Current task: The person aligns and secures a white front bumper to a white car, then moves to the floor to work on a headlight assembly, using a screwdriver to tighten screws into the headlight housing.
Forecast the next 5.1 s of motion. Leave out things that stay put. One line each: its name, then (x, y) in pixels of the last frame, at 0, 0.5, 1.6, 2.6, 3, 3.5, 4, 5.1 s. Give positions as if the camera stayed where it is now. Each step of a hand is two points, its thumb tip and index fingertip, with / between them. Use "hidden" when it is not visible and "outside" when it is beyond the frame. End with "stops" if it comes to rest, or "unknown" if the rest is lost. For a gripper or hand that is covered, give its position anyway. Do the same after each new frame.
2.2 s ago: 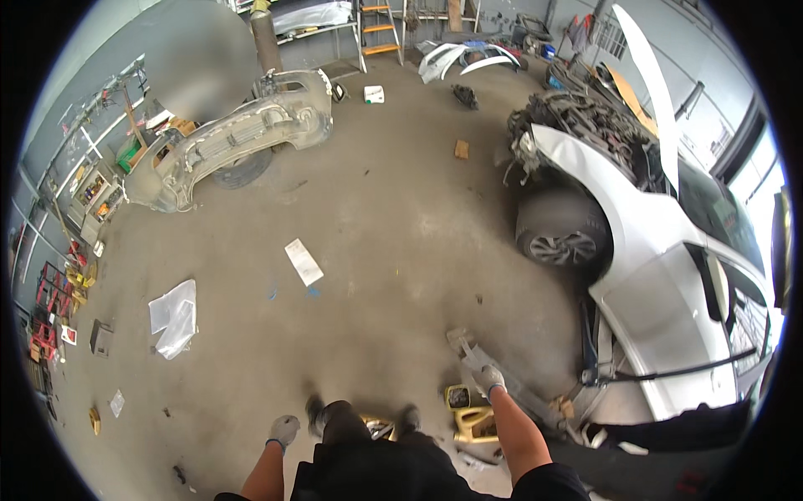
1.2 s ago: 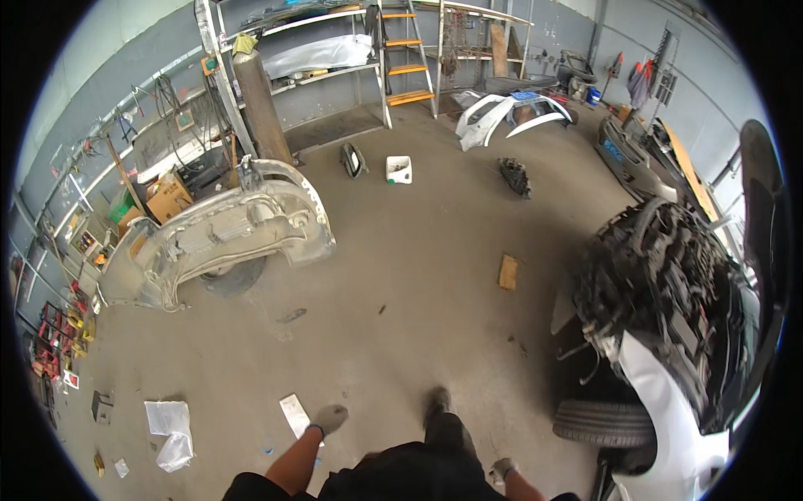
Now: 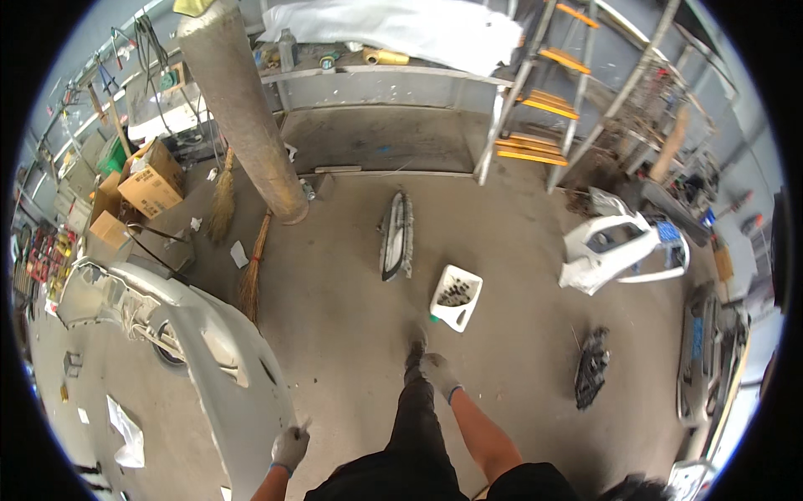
car headlight assembly with clear lens: (397, 235) (397, 235) (425, 222) (441, 484) outside outside outside hidden
thin flat metal strips: (304, 427) (360, 312) hidden (506, 429) outside outside hidden hidden
left hand: (306, 432)/(300, 437) (354, 316)/(348, 314) (364, 277)/(360, 279) (493, 441)/(486, 442) outside outside unknown
right hand: (421, 363)/(422, 359) (410, 276)/(416, 277) (449, 209)/(448, 231) outside outside outside outside unknown

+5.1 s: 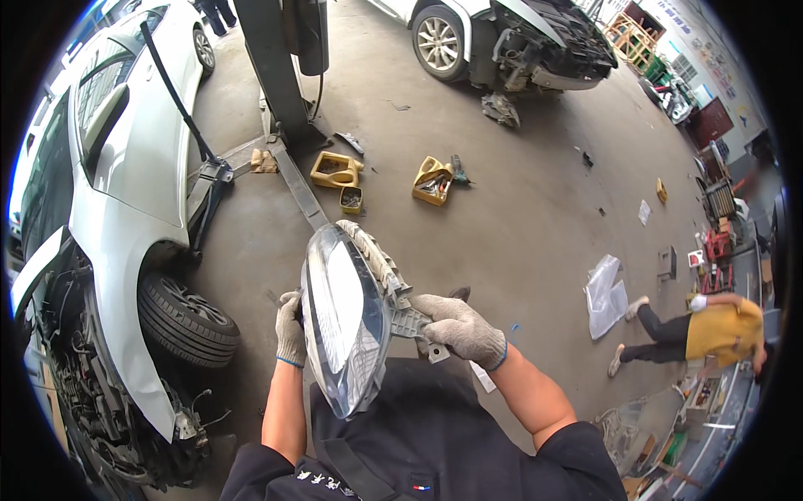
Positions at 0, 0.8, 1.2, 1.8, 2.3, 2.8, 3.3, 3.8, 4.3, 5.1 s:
car headlight assembly with clear lens: (348, 318) (400, 268) (389, 248) (387, 245) (372, 270) (379, 274) (383, 274) (384, 269) (377, 269) (375, 268)
thin flat metal strips: hidden (354, 313) (364, 299) hidden hidden (392, 303) hidden hidden hidden hidden
left hand: (297, 299)/(300, 298) (372, 307)/(373, 321) (375, 290)/(380, 304) (383, 284)/(382, 283) (374, 301)/(372, 301) (401, 300)/(401, 302) (380, 306)/(373, 316) (382, 259)/(370, 265) (370, 263)/(363, 272) (398, 237)/(387, 237)
right hand: (428, 334)/(398, 307) (435, 235)/(437, 241) (396, 186)/(401, 211) (380, 218)/(391, 224) (369, 251)/(371, 247) (380, 248)/(378, 241) (386, 251)/(383, 244) (383, 254)/(379, 248) (383, 174)/(385, 171) (375, 180)/(377, 180)

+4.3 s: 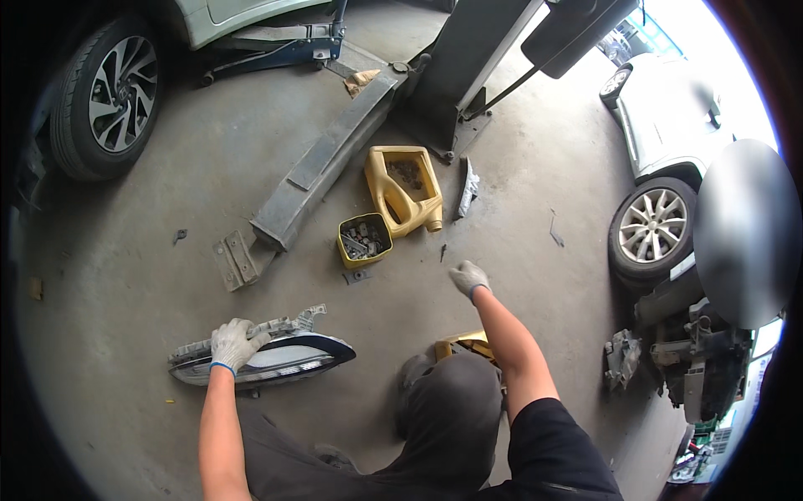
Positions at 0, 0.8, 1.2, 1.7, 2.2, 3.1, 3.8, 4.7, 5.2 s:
car headlight assembly with clear lens: (266, 353) (265, 349) (256, 356) (182, 340) (118, 397) (214, 444) outside (331, 488) (337, 485)
small black plastic mounting tab: (443, 252) hidden hidden hidden (105, 281) hidden (321, 361) (447, 415) (366, 461)
left hand: (268, 337)/(252, 328) (348, 363)/(338, 341) (343, 359)/(339, 347) (221, 377)/(217, 342) (119, 434)/(83, 401) (278, 478)/(173, 444) outside/(312, 493) outside/(298, 452) (293, 448)/(315, 437)
right hand: (451, 272)/(458, 271) (435, 264)/(437, 266) (395, 338)/(392, 339) (225, 269)/(236, 273) (100, 293)/(100, 302) (181, 311)/(182, 330) (332, 372)/(309, 365) (476, 434)/(397, 418) (394, 456)/(368, 447)

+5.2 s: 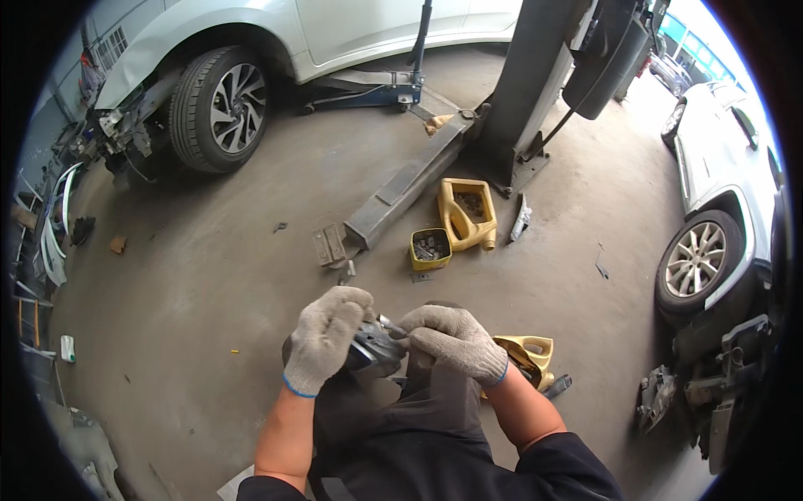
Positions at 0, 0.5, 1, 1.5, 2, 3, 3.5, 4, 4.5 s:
car headlight assembly with clear lens: (370, 347) (385, 364) (386, 367) (387, 368) (385, 351) stops
small black plastic mounting tab: (394, 331) (392, 338) (387, 333) (409, 359) (434, 356) (427, 349) stops
left hand: (355, 301)/(368, 310) (371, 327)/(379, 331) (368, 327)/(378, 331) (392, 379)/(394, 346) (407, 392)/(390, 329) (419, 376)/(400, 330) (423, 377)/(403, 326) stops
right hand: (412, 333)/(398, 333) (405, 346)/(390, 329) (401, 352)/(394, 327) (435, 368)/(427, 346) (453, 364)/(444, 349) (457, 365)/(427, 338) (448, 362)/(419, 332) (446, 357)/(422, 339) (447, 360)/(426, 340)

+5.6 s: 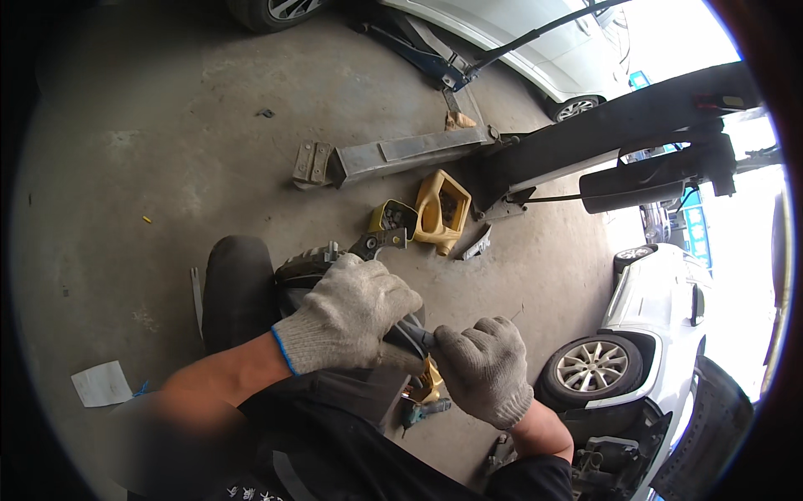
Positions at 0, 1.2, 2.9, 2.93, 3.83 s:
car headlight assembly with clear lens: (358, 301) (353, 271) (378, 315) (379, 315) (381, 322)
left hand: (408, 367)/(410, 306) (406, 325)/(411, 316) (396, 325)/(407, 321) (395, 325)/(407, 321) (389, 357)/(422, 319)
right hand: (438, 351)/(442, 339) (420, 357)/(425, 326) (411, 369)/(426, 333) (411, 369)/(427, 333) (408, 349)/(418, 329)

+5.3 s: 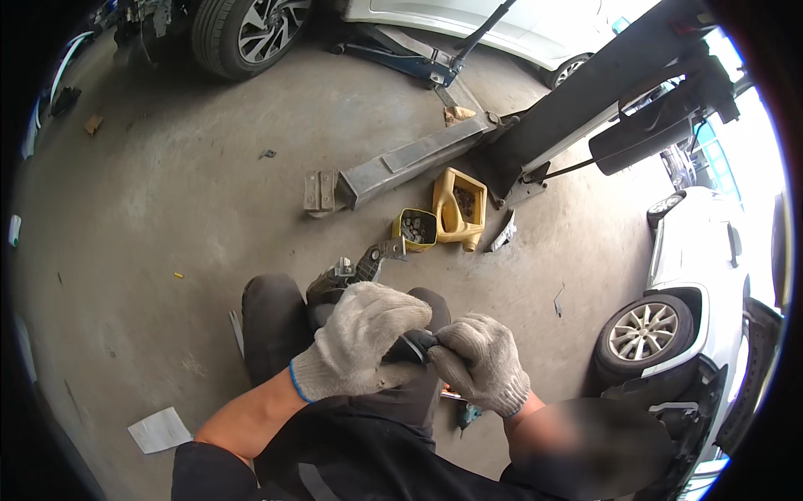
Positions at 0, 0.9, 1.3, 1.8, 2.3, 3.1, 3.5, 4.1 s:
car headlight assembly with clear lens: (364, 313) (349, 305) (349, 305) (350, 306) (350, 303) (354, 300) (366, 296) (392, 320)
small black plastic mounting tab: (428, 341) (439, 344) (435, 341) (439, 340) (444, 347) (449, 350) (451, 352) (416, 344)
left hand: (421, 368)/(424, 318) (421, 367)/(425, 315) (421, 368)/(427, 318) (423, 365)/(434, 318) (436, 373)/(440, 325) (440, 368)/(442, 333) (428, 360)/(432, 329) (407, 346)/(405, 315)
right hand: (432, 356)/(442, 347) (447, 359)/(447, 344) (444, 354)/(443, 340) (447, 356)/(464, 349) (449, 363)/(469, 358) (448, 360)/(458, 350) (447, 375)/(456, 327) (405, 355)/(420, 318)

